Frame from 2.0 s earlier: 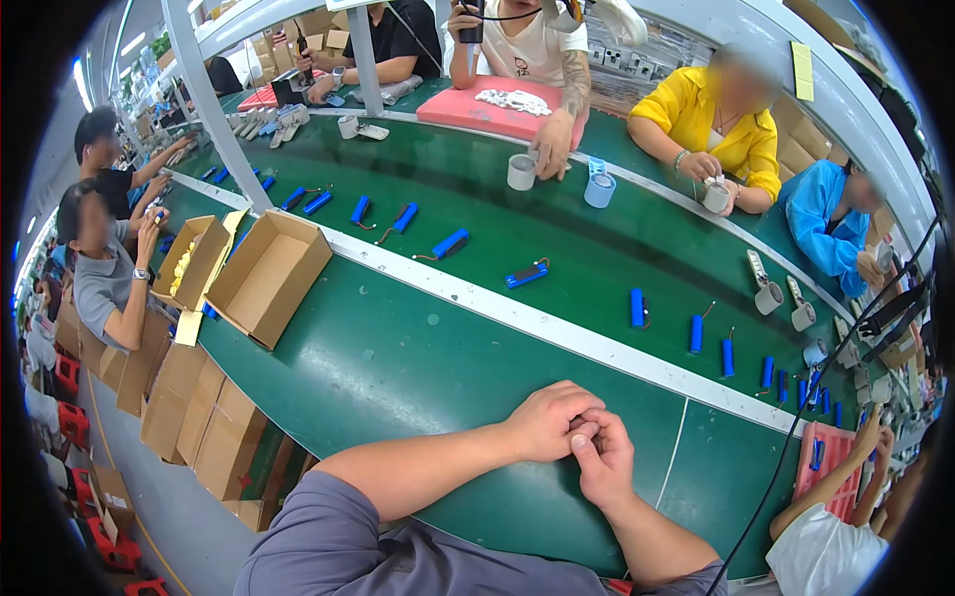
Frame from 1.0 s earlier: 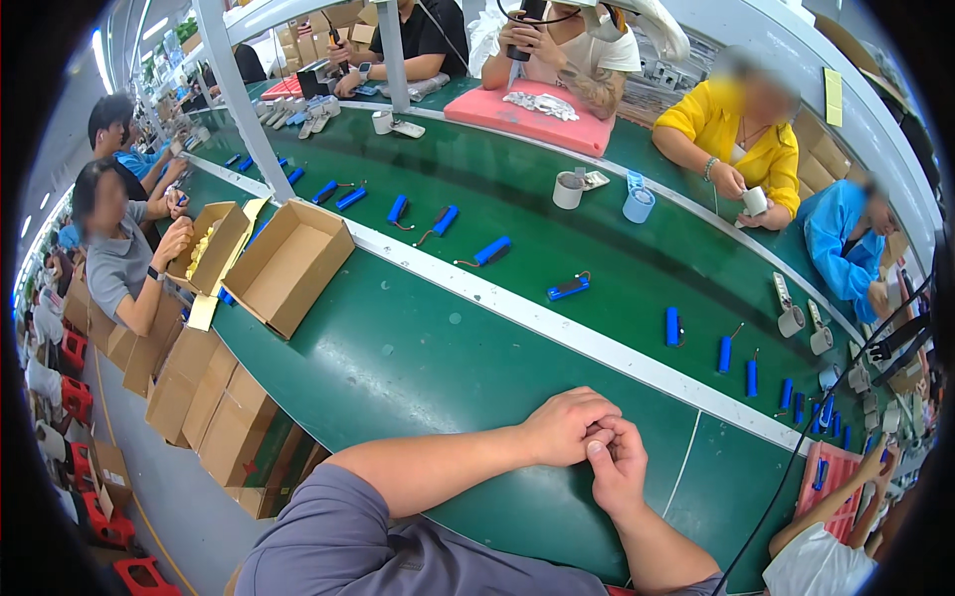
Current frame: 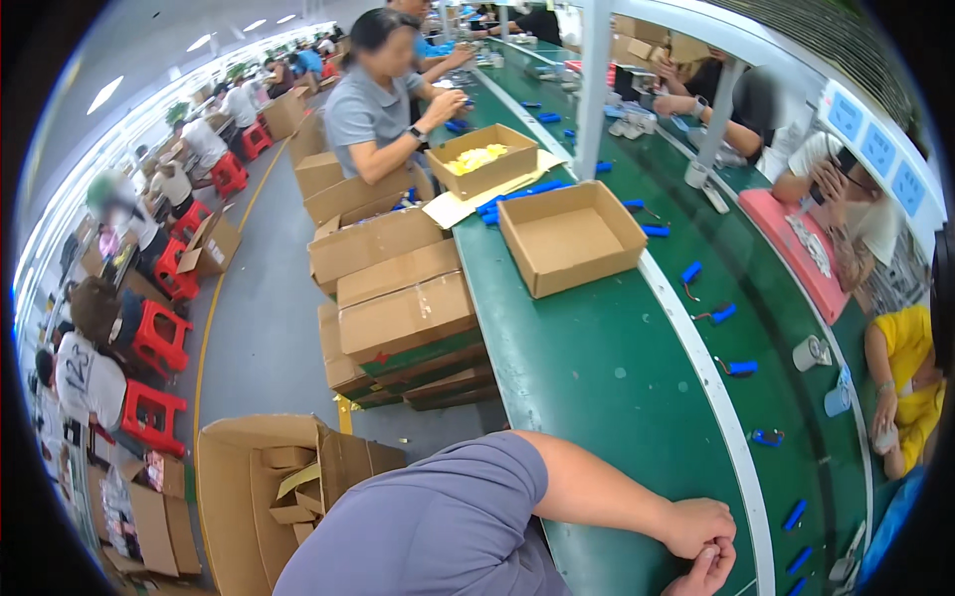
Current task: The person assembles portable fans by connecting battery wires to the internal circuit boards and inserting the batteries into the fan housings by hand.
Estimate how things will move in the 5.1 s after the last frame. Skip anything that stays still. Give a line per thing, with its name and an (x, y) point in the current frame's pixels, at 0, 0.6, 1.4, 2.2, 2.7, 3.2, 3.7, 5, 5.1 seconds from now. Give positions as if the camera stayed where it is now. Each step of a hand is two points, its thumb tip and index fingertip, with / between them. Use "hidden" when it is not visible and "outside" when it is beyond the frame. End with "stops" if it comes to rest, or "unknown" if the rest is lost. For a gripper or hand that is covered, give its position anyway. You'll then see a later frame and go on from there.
left hand: (706, 551)/(712, 544) (706, 552)/(712, 543) (702, 553)/(715, 545) (700, 541)/(716, 532) (701, 539)/(717, 531) (700, 538)/(716, 531) (700, 541)/(716, 533) (735, 541)/(736, 527) (733, 541)/(734, 528)
right hand: (708, 550)/(717, 539) (706, 551)/(715, 540) (703, 552)/(714, 539) (688, 542)/(705, 530) (690, 541)/(705, 529) (689, 540)/(705, 528) (689, 542)/(704, 530) (725, 531)/(726, 526) (724, 531)/(725, 525)

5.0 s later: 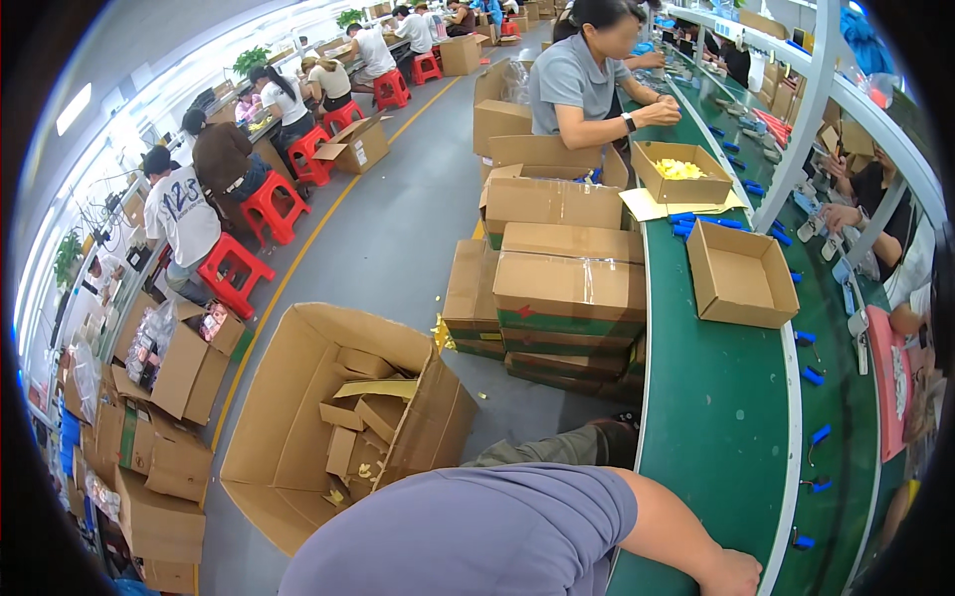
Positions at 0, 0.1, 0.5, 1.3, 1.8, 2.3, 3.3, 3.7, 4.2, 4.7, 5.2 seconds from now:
left hand: outside outside outside/(722, 595) outside/(720, 595) outside outside/(723, 595) (728, 559)/(740, 556) (734, 547)/(743, 542) (743, 539)/(746, 537) (737, 544)/(744, 544) (729, 551)/(747, 543)
right hand: outside/(732, 594) outside/(732, 592) outside/(736, 594) outside outside outside/(730, 594) (730, 561)/(742, 563) (734, 552)/(741, 554) outside unknown

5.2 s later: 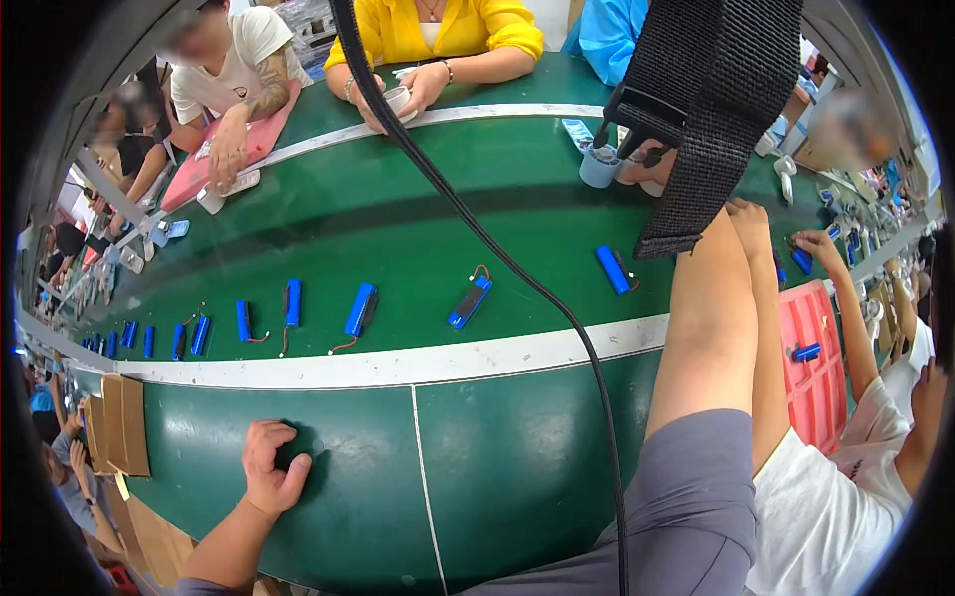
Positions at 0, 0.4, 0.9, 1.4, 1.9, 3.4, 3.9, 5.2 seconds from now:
light blue portable fan: (598, 164) (598, 164) (358, 195) (336, 179) (343, 177) (135, 438) stops
white portable fan: (607, 177) (585, 170) (365, 216) (321, 237) (332, 235) (147, 440) stops
white portable fan: (634, 189) (531, 176) (386, 175) (335, 220) (340, 221) (230, 481) (236, 459) (183, 489)
white portable fan: hidden hidden hidden (399, 210) (413, 238) (196, 451) stops
blue battery with wire: (360, 308) (360, 308) (360, 308) (360, 308) (360, 308) (360, 308) (443, 273) hidden
left hand: (306, 457)/(290, 438) (311, 459)/(291, 435) (294, 429)/(276, 402) (346, 262)/(363, 180) (356, 262)/(361, 212) (226, 516)/(205, 490) (264, 492)/(259, 472) (303, 468)/(288, 432)
right hand: (628, 173)/(639, 142) (585, 182)/(590, 147) (415, 218)/(417, 186) (407, 249)/(408, 169) (403, 248)/(397, 192) (280, 411)/(261, 390) (429, 319)/(419, 310) (334, 465)/(335, 460)

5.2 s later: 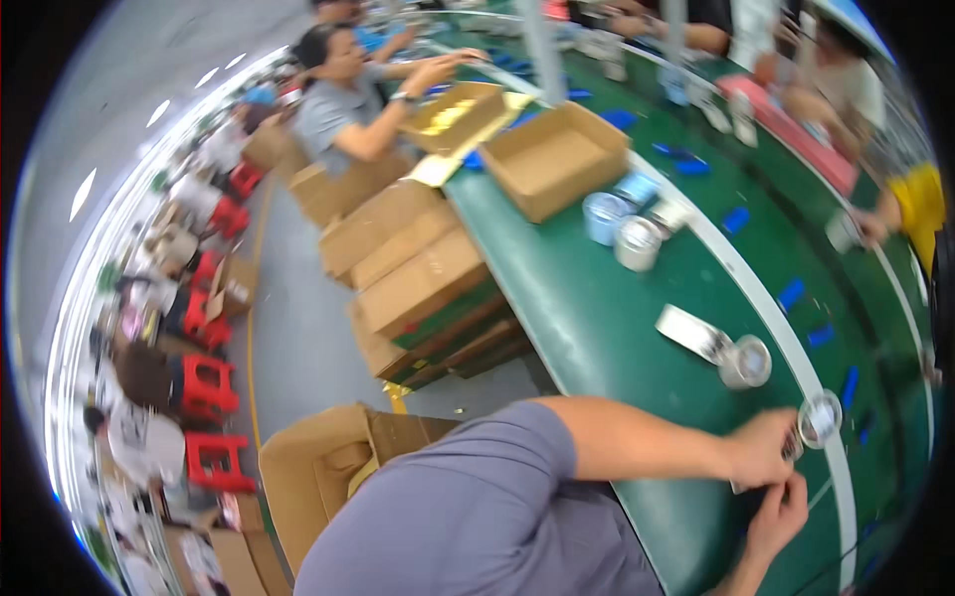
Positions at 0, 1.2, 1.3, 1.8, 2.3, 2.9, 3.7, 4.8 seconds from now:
white portable fan: (812, 426) (819, 417) (816, 419) (817, 431) (812, 442) (814, 448) (812, 398) (815, 415)
blue battery with wire: hidden (757, 483) (753, 499) (776, 475) (761, 484) (762, 480) (777, 442) (806, 471)
left hand: (785, 466)/(798, 434) (794, 411)/(804, 411) (793, 416)/(802, 409) (795, 422)/(801, 425) (791, 434)/(794, 437) (793, 438)/(792, 444) (797, 367)/(805, 386) (791, 430)/(802, 409)
right hand: (781, 478)/(781, 474) (767, 454)/(763, 457) (765, 460)/(762, 463) (777, 467)/(774, 471) (780, 461)/(769, 468) (781, 460)/(773, 467) (794, 449)/(780, 446) (819, 478)/(808, 461)

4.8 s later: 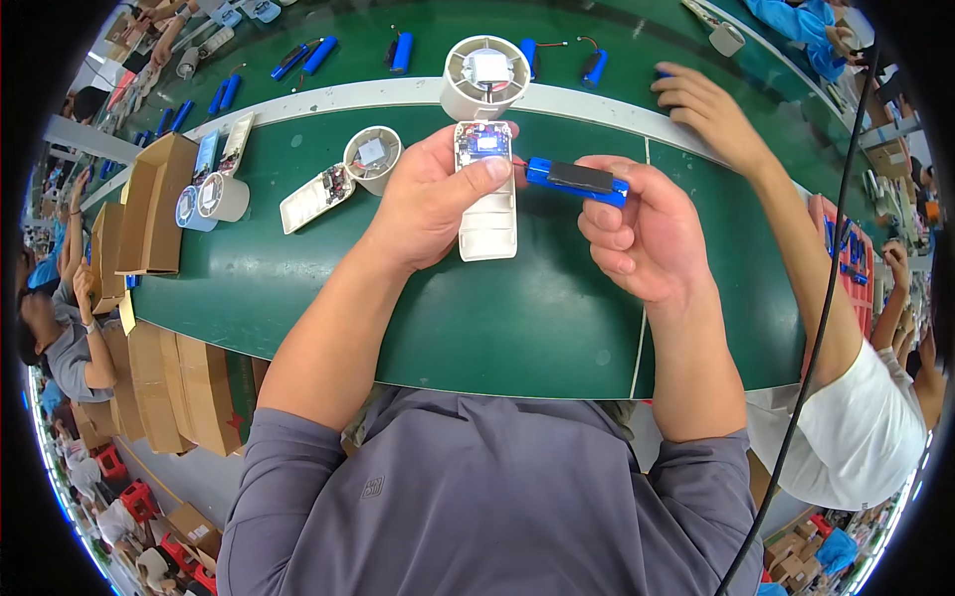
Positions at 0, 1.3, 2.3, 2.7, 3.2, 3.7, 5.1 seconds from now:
white portable fan: (485, 122) (416, 143) (378, 153) (392, 136) (729, 84) (738, 107) (738, 107)
white portable fan: (357, 170) (357, 170) (357, 170) (357, 170) (357, 170) (357, 170) (458, 156)
blue battery with wire: (576, 180) (482, 264) (447, 227) (634, 148) (737, 117) (742, 134) (742, 134)
left hand: (505, 162)/(512, 128) (555, 174)/(540, 133) (538, 161)/(531, 132) (534, 159)/(521, 152) outside (365, 275)/(363, 207) (498, 195)/(489, 176)
right hand: (622, 167)/(583, 164) (558, 219)/(561, 188) (548, 194)/(545, 203) (554, 186)/(548, 203) (746, 128)/(731, 143) (643, 90)/(642, 83) (514, 207)/(527, 220)

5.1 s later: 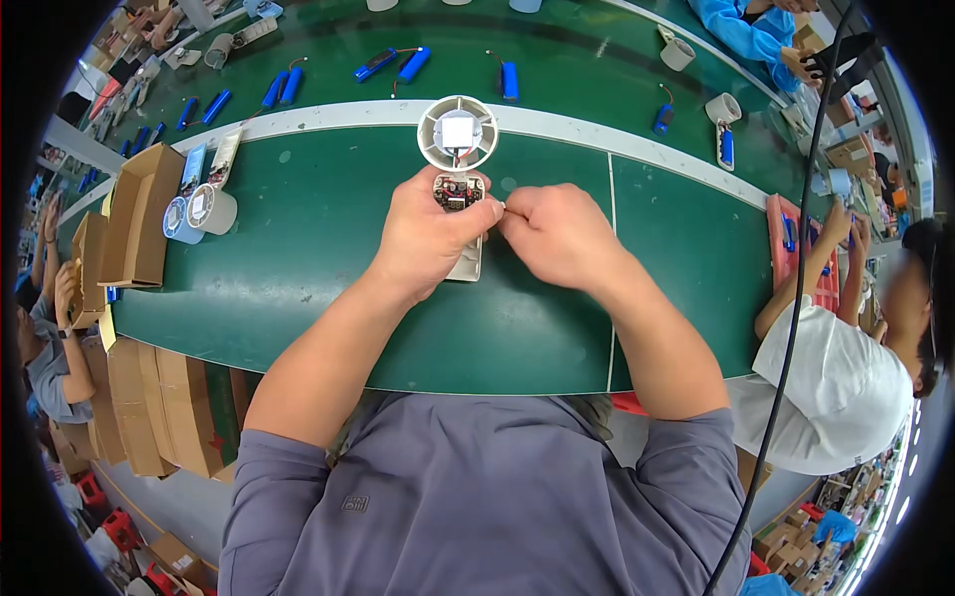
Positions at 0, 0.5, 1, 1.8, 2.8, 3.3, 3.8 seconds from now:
white portable fan: (458, 168) (445, 161) (425, 150) (498, 144) (476, 150) stops
blue battery with wire: hidden hidden (503, 256) (528, 239) (484, 253) (477, 247) (477, 243)
left hand: (498, 205)/(487, 188) (482, 195)/(470, 179) (455, 162)/(460, 158) (522, 175)/(528, 172) (472, 170)/(505, 162) (472, 172)/(499, 168) (475, 179)/(498, 173)
right hand: (509, 218)/(520, 231) (494, 219)/(499, 219) (502, 220)/(504, 227) (554, 186)/(549, 186) (504, 207)/(504, 214) (496, 201)/(496, 216) (496, 202)/(493, 218)

